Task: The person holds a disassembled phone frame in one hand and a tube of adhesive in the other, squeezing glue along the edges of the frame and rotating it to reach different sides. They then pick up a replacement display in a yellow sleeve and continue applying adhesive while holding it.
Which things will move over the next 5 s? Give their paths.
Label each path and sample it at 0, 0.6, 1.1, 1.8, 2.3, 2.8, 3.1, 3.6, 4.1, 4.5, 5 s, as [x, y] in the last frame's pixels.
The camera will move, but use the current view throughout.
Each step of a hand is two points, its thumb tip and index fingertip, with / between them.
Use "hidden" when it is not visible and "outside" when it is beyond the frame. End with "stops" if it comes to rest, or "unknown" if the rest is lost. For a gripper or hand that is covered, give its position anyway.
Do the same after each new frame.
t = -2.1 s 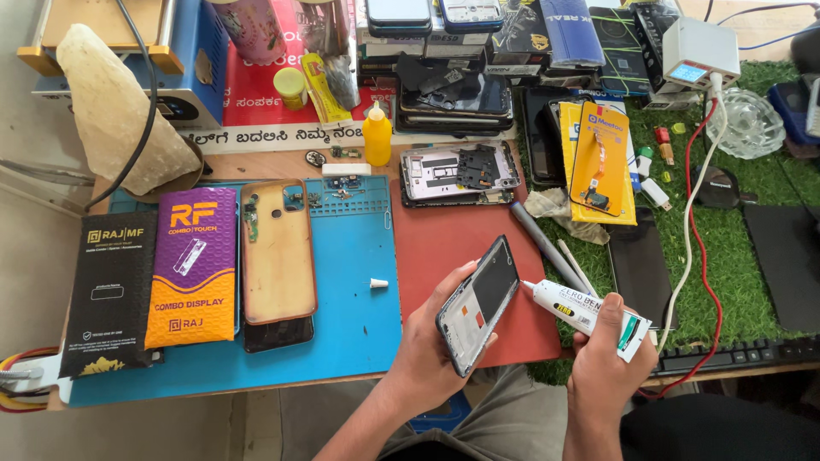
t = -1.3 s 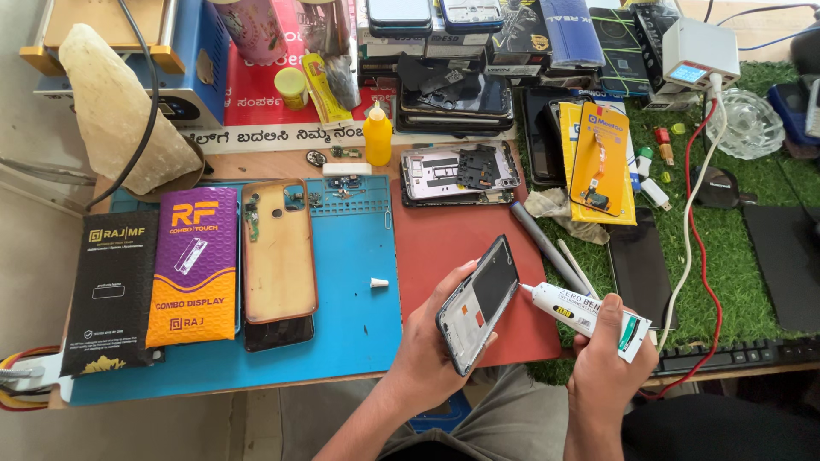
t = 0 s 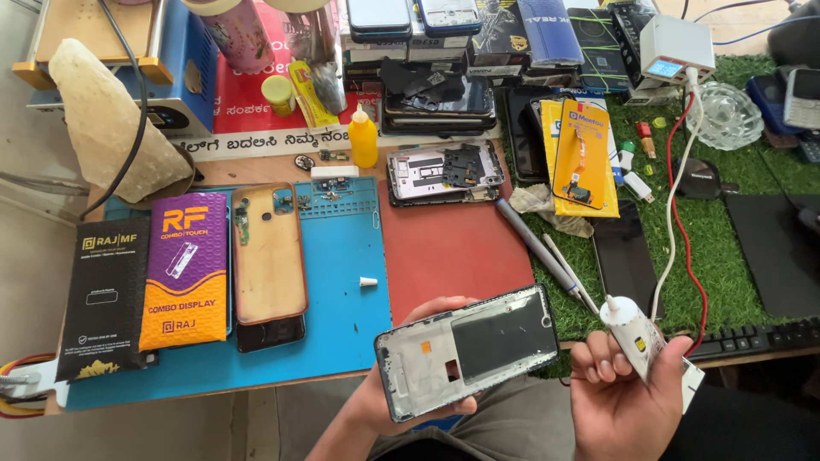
disassembled phone frame: [466, 352] [430, 310] [415, 290] [419, 291] stops
white adhesive tube: [644, 348] [607, 372] [541, 390] [526, 386] [525, 384] [526, 384] stops
left hand: [475, 406]/[461, 300] [433, 362]/[434, 273] [379, 310]/[434, 262] [384, 311]/[437, 262] [386, 311]/[438, 262] stops
right hand: [693, 342]/[628, 322] [643, 354]/[597, 353] [566, 374]/[534, 367] [547, 365]/[522, 365] [547, 362]/[522, 364] [547, 364]/[526, 362] [548, 364]/[529, 363] [551, 363]/[531, 362] stops

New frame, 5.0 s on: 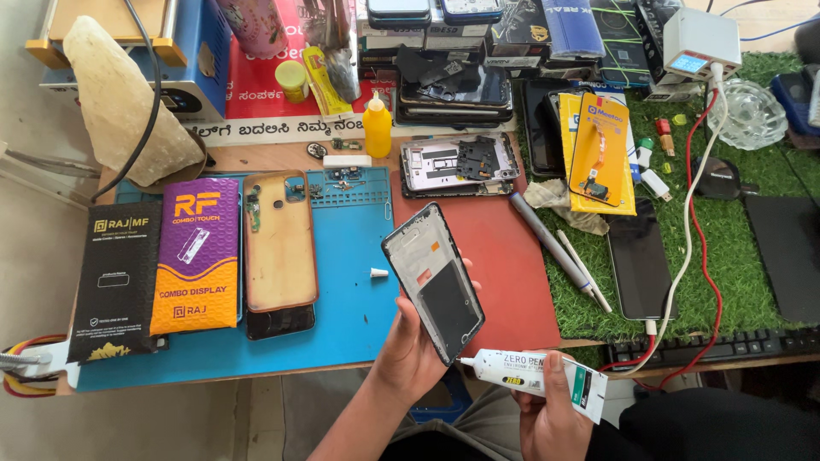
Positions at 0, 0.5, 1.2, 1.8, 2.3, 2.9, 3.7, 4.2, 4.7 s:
disassembled phone frame: [433, 284] [434, 283] [429, 285] [454, 280] [455, 282] [472, 309] stops
white adhesive tube: [536, 376] [538, 374] [572, 374] [598, 374] [589, 377] [576, 383] [575, 389] [569, 392] [568, 398]
left hand: [398, 300]/[448, 256] [398, 301]/[446, 256] [387, 294]/[458, 258] [475, 312]/[415, 240] [478, 314]/[420, 256] [467, 368]/[406, 297] [520, 397]/[497, 316] [593, 155]/[553, 126] [591, 177]/[566, 112]
right hand: [559, 356]/[540, 357] [560, 357]/[538, 355] [597, 354]/[566, 370] [617, 353]/[588, 369] [608, 357]/[582, 374] [596, 363]/[564, 372] [600, 368]/[568, 386] [593, 362]/[547, 367] [587, 355]/[532, 362]

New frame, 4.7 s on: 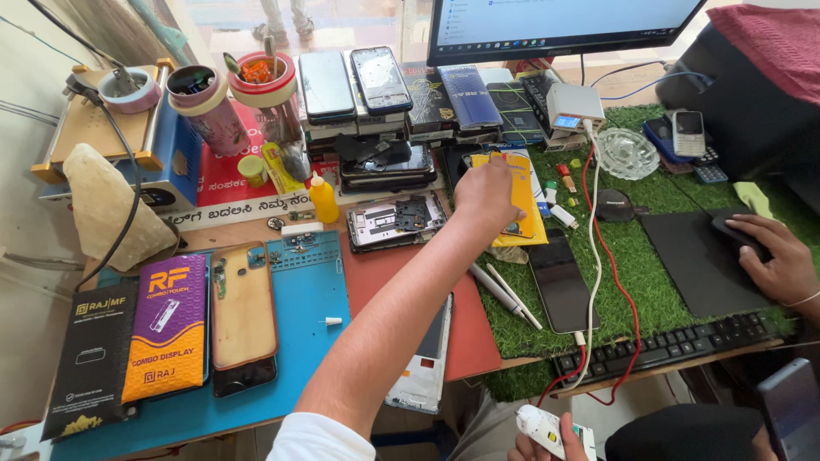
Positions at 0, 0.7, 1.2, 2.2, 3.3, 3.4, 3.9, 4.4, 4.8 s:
white adhesive tube: [551, 434] [544, 432] [554, 425] [554, 366] [546, 361] [546, 361] [551, 365] [551, 372] [550, 379]
yellow-backed replacement display: [516, 196] [514, 196] [510, 199] [428, 407] [433, 416] stops
left hand: [530, 218]/[498, 167] [522, 216]/[483, 175] [522, 206]/[509, 192] [443, 430]/[442, 391] [451, 438]/[445, 395] stops
right hand: [562, 387]/[510, 401] [567, 384]/[502, 393] [577, 377]/[504, 379] [580, 348]/[544, 356] [570, 339]/[543, 349] [571, 341]/[544, 349] [574, 347]/[556, 347] [576, 356]/[560, 354] [581, 373]/[561, 362]

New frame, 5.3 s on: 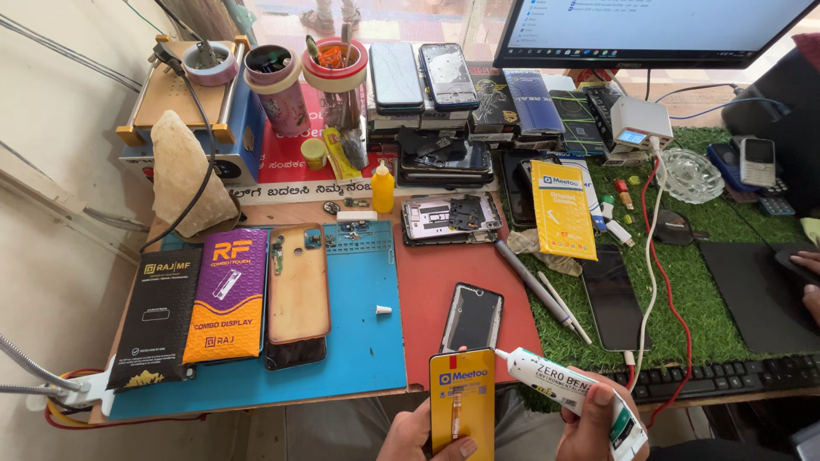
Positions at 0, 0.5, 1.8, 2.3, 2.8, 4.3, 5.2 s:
white adhesive tube: [573, 392] [573, 391] [544, 405] [542, 407] [540, 411] [543, 422] [565, 424]
yellow-backed replacement display: [463, 412] [463, 412] [459, 403] [454, 386] [447, 363] [429, 328] [419, 321]
left hand: [471, 438]/[465, 393] [471, 438]/[466, 392] [468, 430]/[470, 382] [464, 410]/[468, 369] [458, 386]/[456, 357] [443, 351]/[440, 327] [434, 343]/[425, 321]
right hand: [609, 386]/[584, 375] [610, 385]/[587, 377] [582, 417]/[576, 397] [580, 425]/[572, 397] [578, 428]/[573, 400] [579, 442]/[566, 412] [602, 433]/[569, 413]

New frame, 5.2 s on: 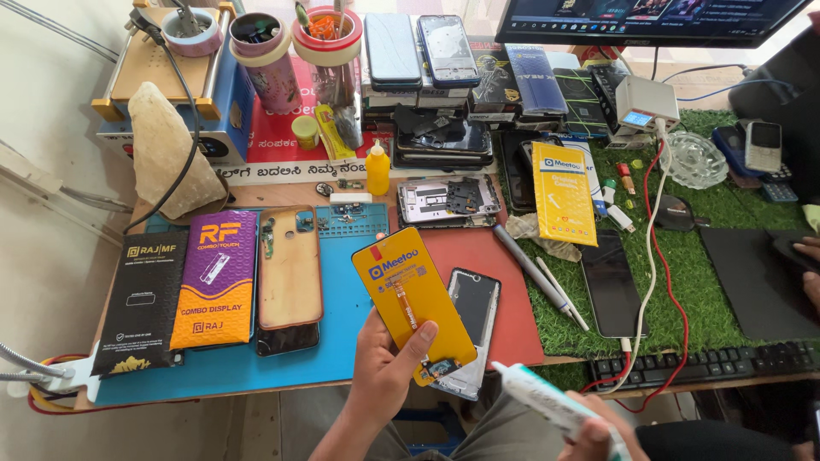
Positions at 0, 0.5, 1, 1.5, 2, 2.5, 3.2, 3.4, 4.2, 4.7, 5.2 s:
white adhesive tube: [557, 407] [559, 366] [570, 356] [602, 344] [602, 333] [574, 313] [602, 359] [601, 379] [604, 377] [599, 376] [576, 356]
yellow-backed replacement display: [414, 306] [425, 328] [472, 371] [506, 395] [525, 410] [535, 413] [483, 396] [474, 390] [477, 381] [473, 385] [474, 390]
left hand: [429, 329]/[420, 306] [462, 362]/[420, 315] [517, 419]/[480, 356] [529, 446]/[523, 396] [524, 451]/[528, 411] [516, 438]/[527, 407] [481, 392]/[486, 358] [479, 380]/[480, 348] [453, 358]/[474, 346] [474, 368]/[472, 344] [479, 376]/[475, 356]
right hand: [594, 416]/[562, 396] [586, 379]/[567, 345] [580, 359]/[579, 334] [609, 348]/[608, 325] [605, 325]/[598, 302] [574, 312]/[565, 291] [640, 350]/[595, 330] [637, 366]/[592, 348] [639, 366]/[596, 348] [633, 365]/[589, 349] [600, 344]/[563, 331]

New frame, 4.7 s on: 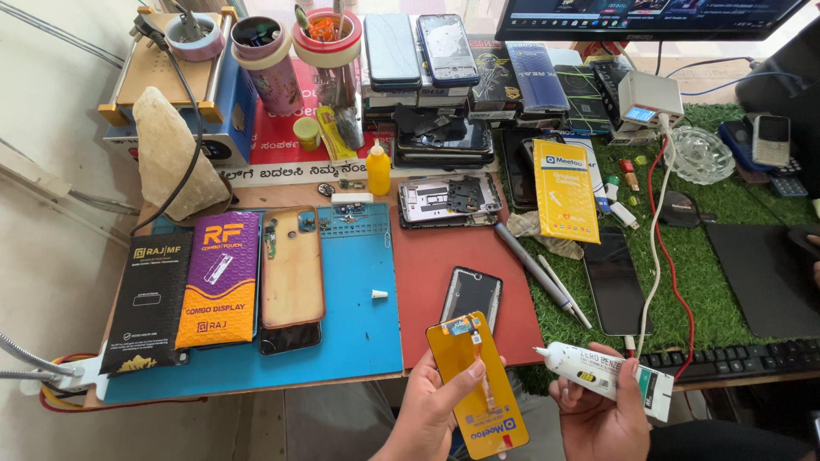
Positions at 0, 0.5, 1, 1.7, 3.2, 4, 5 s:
white adhesive tube: [605, 375] [581, 355] [571, 347] [569, 359] [566, 367] [565, 367] [561, 374]
left hand: [477, 366]/[476, 343] [483, 374]/[479, 354] [485, 375]/[482, 350] [485, 375]/[481, 349] [483, 374]/[479, 350] [482, 372]/[481, 340] [432, 330]/[465, 322]
right hand: [640, 364]/[594, 347] [605, 343]/[568, 329] [590, 336]/[559, 326] [593, 348]/[566, 334] [592, 358]/[571, 346] [587, 362]/[574, 347] [586, 368]/[574, 355]

